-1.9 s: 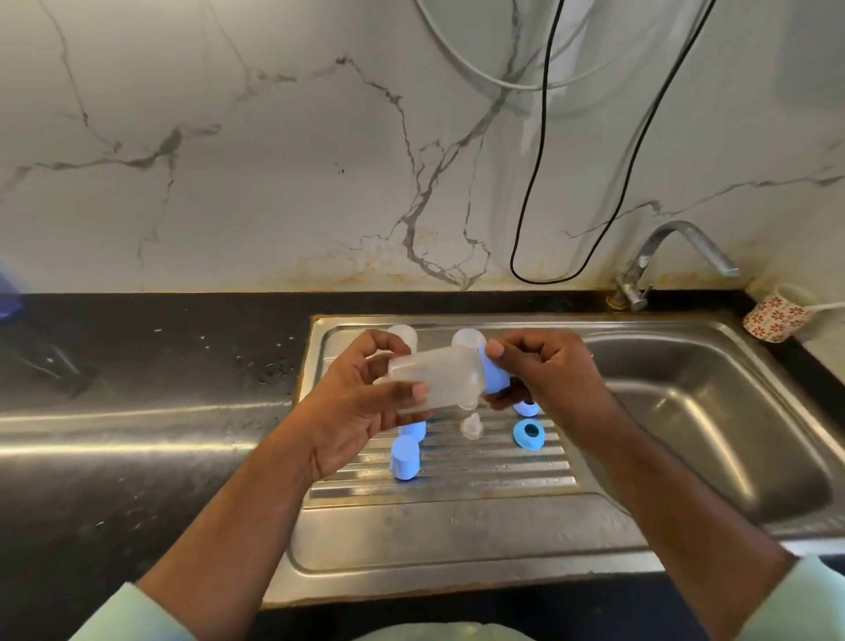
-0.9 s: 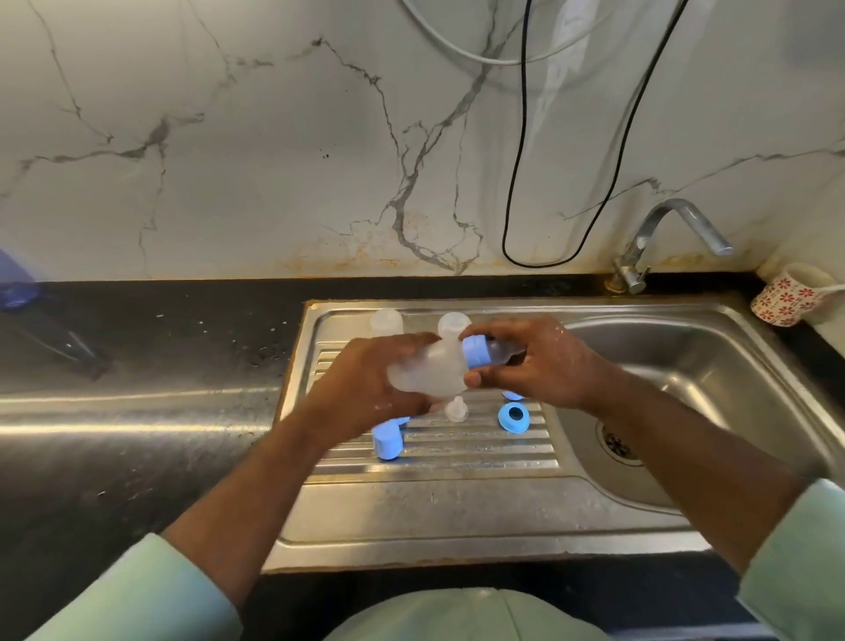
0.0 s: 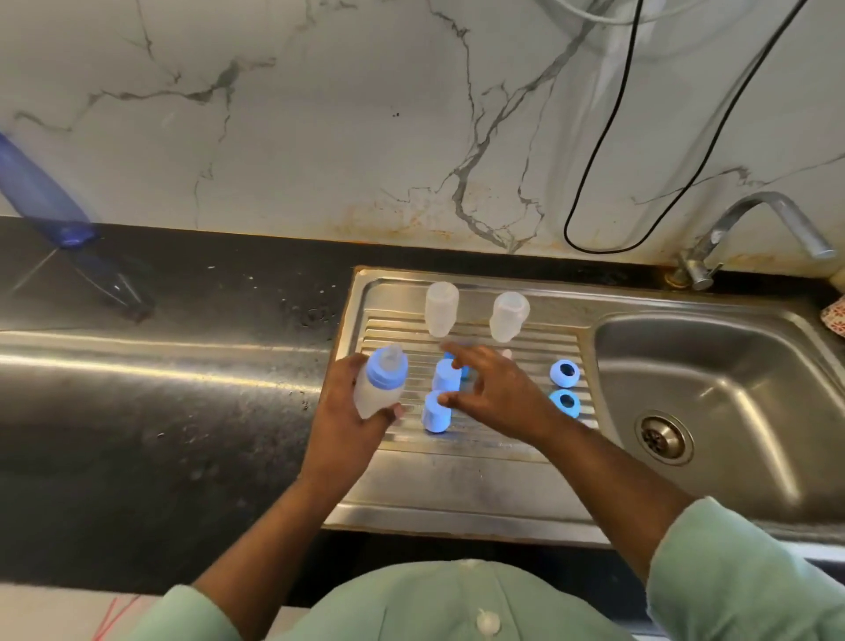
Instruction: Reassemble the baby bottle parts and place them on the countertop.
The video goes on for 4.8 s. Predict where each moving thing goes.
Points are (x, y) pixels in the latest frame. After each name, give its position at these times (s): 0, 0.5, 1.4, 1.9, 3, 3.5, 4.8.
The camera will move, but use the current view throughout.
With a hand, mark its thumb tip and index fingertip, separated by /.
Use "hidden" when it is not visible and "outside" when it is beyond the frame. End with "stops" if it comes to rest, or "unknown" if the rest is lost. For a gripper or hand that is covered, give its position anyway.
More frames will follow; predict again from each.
clear baby bottle: (375, 394) (363, 393) (321, 329) (311, 298) stops
light blue bottle cap: (437, 411) (431, 361) (322, 294) (305, 264) stops
turquoise screw ring: (565, 403) (565, 403) (565, 403) (565, 403) (563, 406) (592, 383) (410, 375)
clear silicone nipple: (505, 390) (505, 390) (505, 390) (505, 390) hidden (515, 408) (411, 376)
left hand: (403, 408)/(374, 358) (388, 412)/(371, 363) (352, 333)/(320, 298) (323, 306)/(302, 276) (507, 393)/(506, 373) (524, 415)/(508, 404) (419, 365)/(425, 371)
right hand: (439, 394)/(439, 338) (435, 378)/(432, 338) (307, 321)/(339, 255) (348, 332)/(354, 316) (557, 423)/(565, 385) (584, 407)/(582, 369) (415, 399)/(409, 352)

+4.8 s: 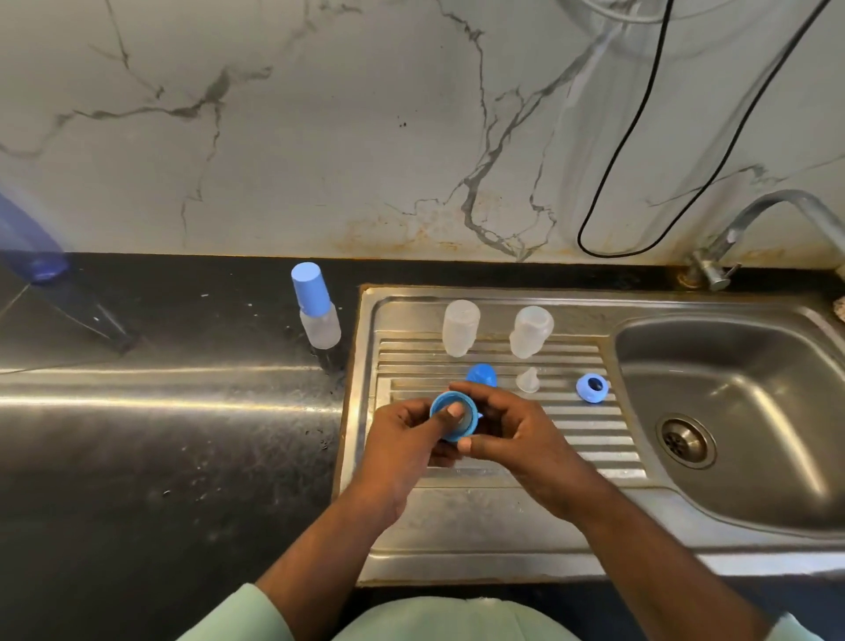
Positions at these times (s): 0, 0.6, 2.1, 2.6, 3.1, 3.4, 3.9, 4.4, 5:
clear baby bottle with printed logo: (531, 330) (531, 330) (531, 330) (531, 330) (531, 330) (531, 330) (531, 330) (531, 330) (548, 342)
turquoise screw ring: (453, 415) (472, 389) (575, 406) (549, 426) (557, 408) (568, 397) (555, 411) (577, 398) (590, 371)
clear silicone nipple: (453, 415) (469, 390) (581, 407) (556, 428) (564, 410) (576, 398) (587, 388) (596, 379) (618, 367)
left hand: (464, 405)/(465, 406) (471, 399)/(487, 399) (556, 388)/(565, 383) (546, 397)/(559, 403) (557, 390)/(567, 392) (567, 385)/(575, 395) (535, 369)/(535, 372) (571, 364)/(570, 353) (564, 349)/(560, 295)
right hand: (461, 441)/(449, 389) (474, 385)/(465, 364) (571, 385)/(558, 379) (548, 417)/(530, 398) (551, 394)/(549, 382) (550, 383)/(557, 375) (556, 392)/(551, 382) (573, 395)/(570, 373) (594, 378)/(593, 358)

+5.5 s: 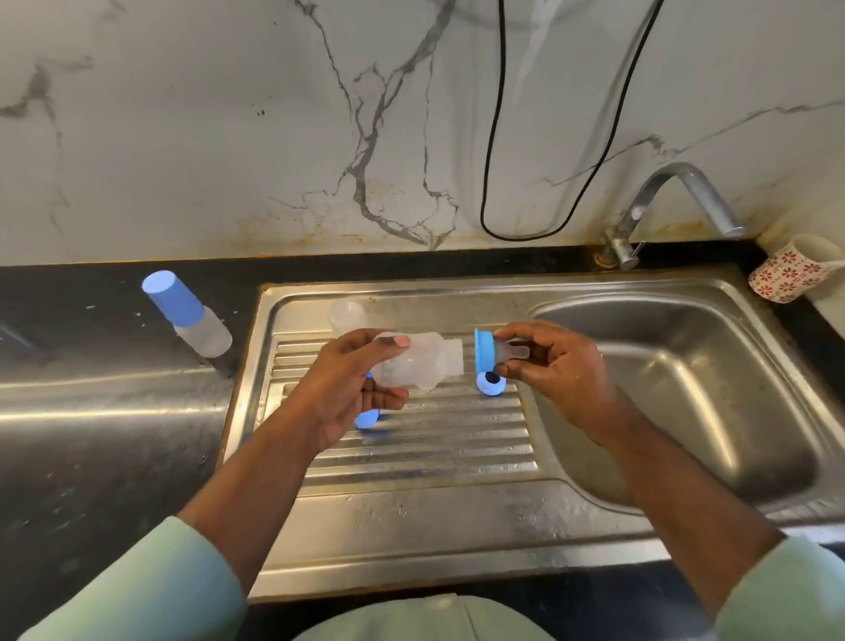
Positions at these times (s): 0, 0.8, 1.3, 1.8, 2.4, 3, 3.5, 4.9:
clear baby bottle with printed logo: (417, 361) (388, 399) (394, 404) (381, 404) (379, 419) (306, 410) (302, 396) (220, 424)
bright blue domed cap: (360, 386) (360, 386) (360, 386) (360, 386) (360, 386) (360, 386) (374, 340) (188, 406)
turquoise screw ring: (485, 353) (439, 388) (447, 388) (428, 381) (412, 409) (316, 393) (311, 382) hidden
clear silicone nipple: (511, 352) (465, 387) (476, 379) (457, 368) (432, 397) (330, 380) (321, 372) hidden
left hand: (409, 340)/(405, 341) (370, 364)/(389, 426) (401, 411)/(389, 374) (381, 413)/(390, 380) (403, 451)/(406, 397) (337, 419)/(310, 375) (331, 407)/(307, 366) (249, 433)/(219, 393)
right hand: (498, 369)/(496, 335) (445, 408)/(425, 364) (459, 390)/(447, 339) (453, 398)/(436, 356) (424, 401)/(421, 397) (389, 366)/(373, 344) (390, 355)/(379, 313) (155, 412)/(215, 382)

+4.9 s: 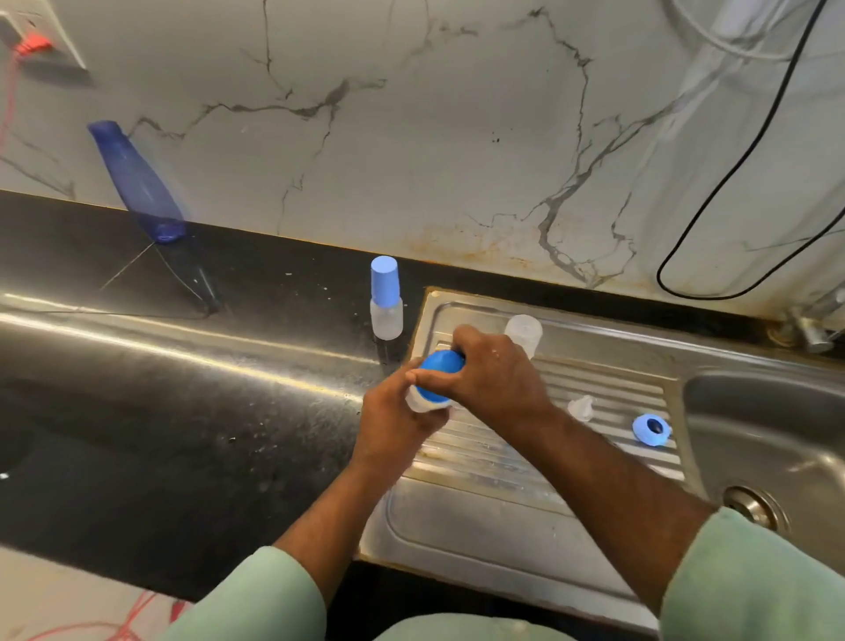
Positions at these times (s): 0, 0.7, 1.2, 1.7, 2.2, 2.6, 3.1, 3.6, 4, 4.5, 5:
clear baby bottle with printed logo: (422, 398) (362, 368) stops
bright blue domed cap: (440, 373) (360, 339) stops
light blue screw ring: (651, 428) (651, 428) (651, 428) (649, 430) (681, 365) (664, 414) (632, 409) (585, 424) (585, 414) (569, 437) (538, 450)
clear silicone nipple: (581, 408) (581, 408) (581, 408) (592, 410) (605, 412) (617, 413) (588, 399) (586, 416) (589, 417) (569, 438) (539, 448)
left hand: (451, 412)/(437, 370) (379, 372)/(355, 333) (464, 402)/(462, 365) (583, 422)/(589, 388) (624, 396)/(619, 377) (617, 440)/(620, 409) (576, 401)/(581, 380) (590, 421)/(612, 339) (551, 418)/(565, 440) (565, 444)/(573, 441) (532, 446)/(542, 446)
right hand: (408, 371)/(450, 359) (407, 380)/(412, 369) (477, 389)/(474, 379) (640, 459)/(643, 420) (675, 388)/(676, 362) (648, 436)/(661, 393) (611, 431)/(636, 391) (561, 443)/(569, 383) (569, 439)/(599, 374) (560, 454)/(558, 405) (535, 486)/(537, 434)

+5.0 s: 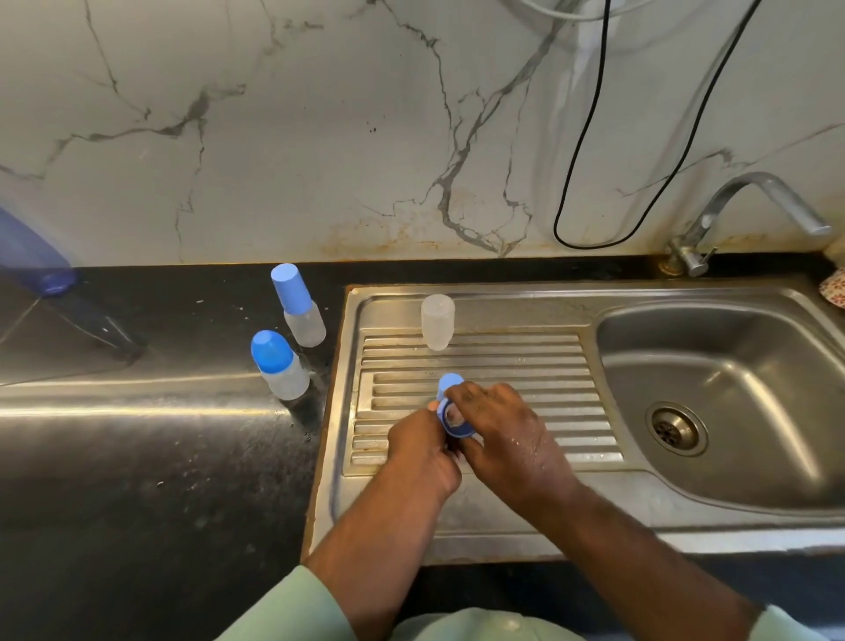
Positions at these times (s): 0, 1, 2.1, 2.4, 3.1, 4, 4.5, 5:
clear baby bottle: (437, 321) (437, 321) (437, 321) (437, 321) (446, 313) (462, 359) (473, 361) (452, 364)
light blue screw ring: (456, 416) (462, 350) (500, 338) (499, 347) (538, 368) (522, 344) (537, 347) (498, 340)
clear silicone nipple: (454, 415) hidden (476, 340) hidden hidden (542, 341) (559, 343) (523, 334)
left hand: (453, 415)/(461, 412) (456, 352)/(471, 351) (465, 332)/(476, 330) (471, 337)/(475, 329) (457, 336)/(454, 278) (449, 339)/(441, 351) (460, 369)/(447, 344) (433, 362)/(430, 355)
right hand: (458, 451)/(448, 402) (469, 377)/(459, 325) (477, 357)/(473, 323) (473, 374)/(475, 331) (517, 374)/(519, 344) (521, 372)/(515, 329) (559, 296)/(532, 335) (507, 367)/(496, 317)

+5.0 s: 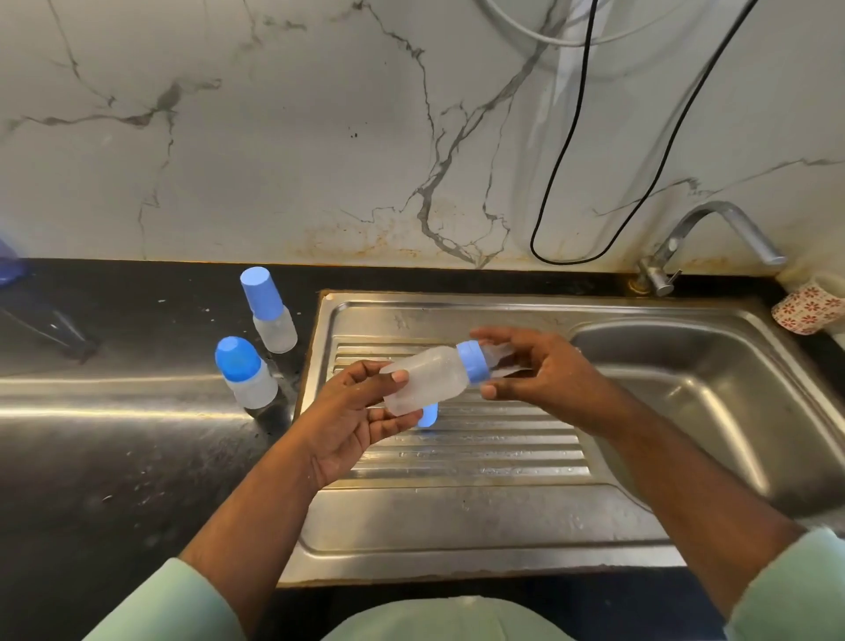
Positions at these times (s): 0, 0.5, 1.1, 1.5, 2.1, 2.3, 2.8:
clear baby bottle: (425, 379) (370, 426) (336, 425) (304, 423) (309, 425) (295, 423) (229, 433)
light blue bottle cap: (428, 415) (423, 411) (418, 406) (433, 308) (309, 391) (301, 384) (243, 394)
light blue screw ring: (473, 361) (407, 408) (358, 392) (317, 391) hidden hidden hidden
clear silicone nipple: (498, 353) (434, 399) (371, 374) (323, 376) hidden hidden hidden
left hand: (406, 378)/(403, 370) (371, 472)/(402, 386) (358, 447)/(344, 390) (339, 435)/(316, 387) (339, 443)/(321, 388) (329, 433)/(303, 382) (263, 435)/(230, 398)
right hand: (480, 386)/(471, 334) (410, 425)/(401, 390) (417, 406)/(416, 358) (410, 340)/(426, 306) (298, 405)/(284, 344) (277, 410)/(298, 353) (211, 443)/(237, 381)

